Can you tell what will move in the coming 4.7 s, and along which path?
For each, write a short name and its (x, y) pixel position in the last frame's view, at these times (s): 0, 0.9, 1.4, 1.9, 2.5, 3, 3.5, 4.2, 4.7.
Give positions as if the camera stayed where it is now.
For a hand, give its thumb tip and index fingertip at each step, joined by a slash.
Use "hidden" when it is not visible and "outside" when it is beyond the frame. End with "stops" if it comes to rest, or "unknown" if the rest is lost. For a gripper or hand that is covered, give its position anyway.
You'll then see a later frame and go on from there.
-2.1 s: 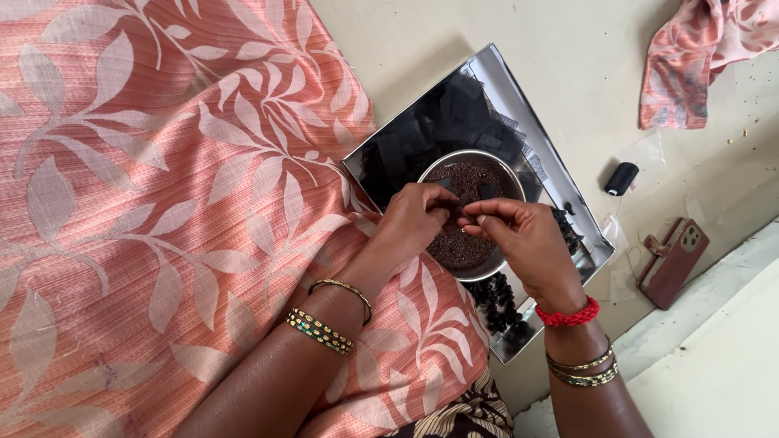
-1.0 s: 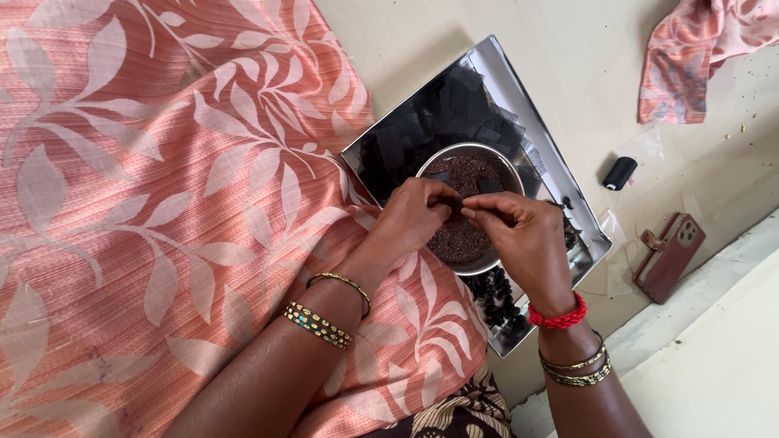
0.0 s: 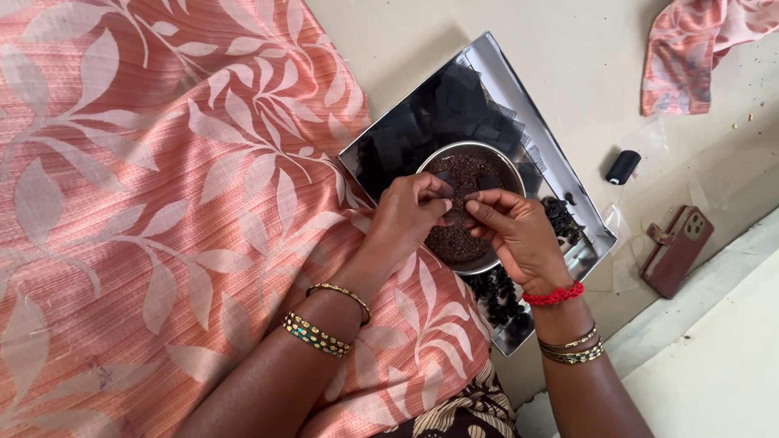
left hand: (448, 200)/(451, 194) (447, 202)/(450, 196) (446, 197)/(454, 191) (461, 193)/(467, 192) (462, 204)/(458, 201) (469, 207)/(475, 195) (462, 203)/(465, 192) (469, 200)/(467, 192) (447, 200)/(455, 194)
right hand: (476, 206)/(472, 200) (464, 206)/(458, 198) (463, 216)/(461, 200) (487, 204)/(478, 191) (467, 214)/(462, 201) (491, 199)/(485, 190) (483, 200)/(475, 193) (470, 198)/(467, 195) (469, 209)/(464, 204)

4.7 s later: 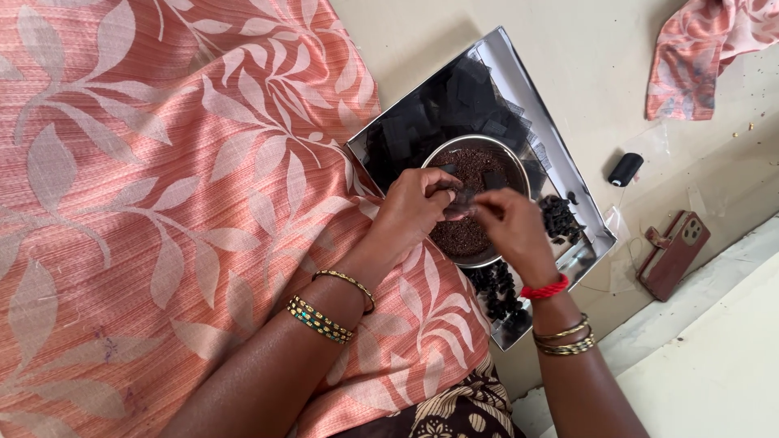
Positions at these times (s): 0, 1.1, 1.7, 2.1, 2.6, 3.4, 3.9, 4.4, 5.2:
small black fabric square: (495, 180) (495, 180) (462, 197) (463, 203) (460, 202) (460, 190) (463, 191) (465, 194) (487, 197)
left hand: (455, 194)/(463, 189) (456, 194)/(463, 189) (446, 187)/(450, 186) (461, 187)/(458, 188) (460, 182)/(458, 186) (453, 189)/(458, 180) (452, 193)/(456, 183) (454, 192)/(457, 185) (477, 194)/(482, 188)
right hand: (476, 205)/(471, 199) (482, 199)/(487, 195) (485, 193)/(480, 187) (477, 193)/(475, 189) (471, 193)/(469, 189) (470, 193)/(469, 183) (470, 194)/(467, 187) (472, 197)/(465, 187) (499, 206)/(491, 190)

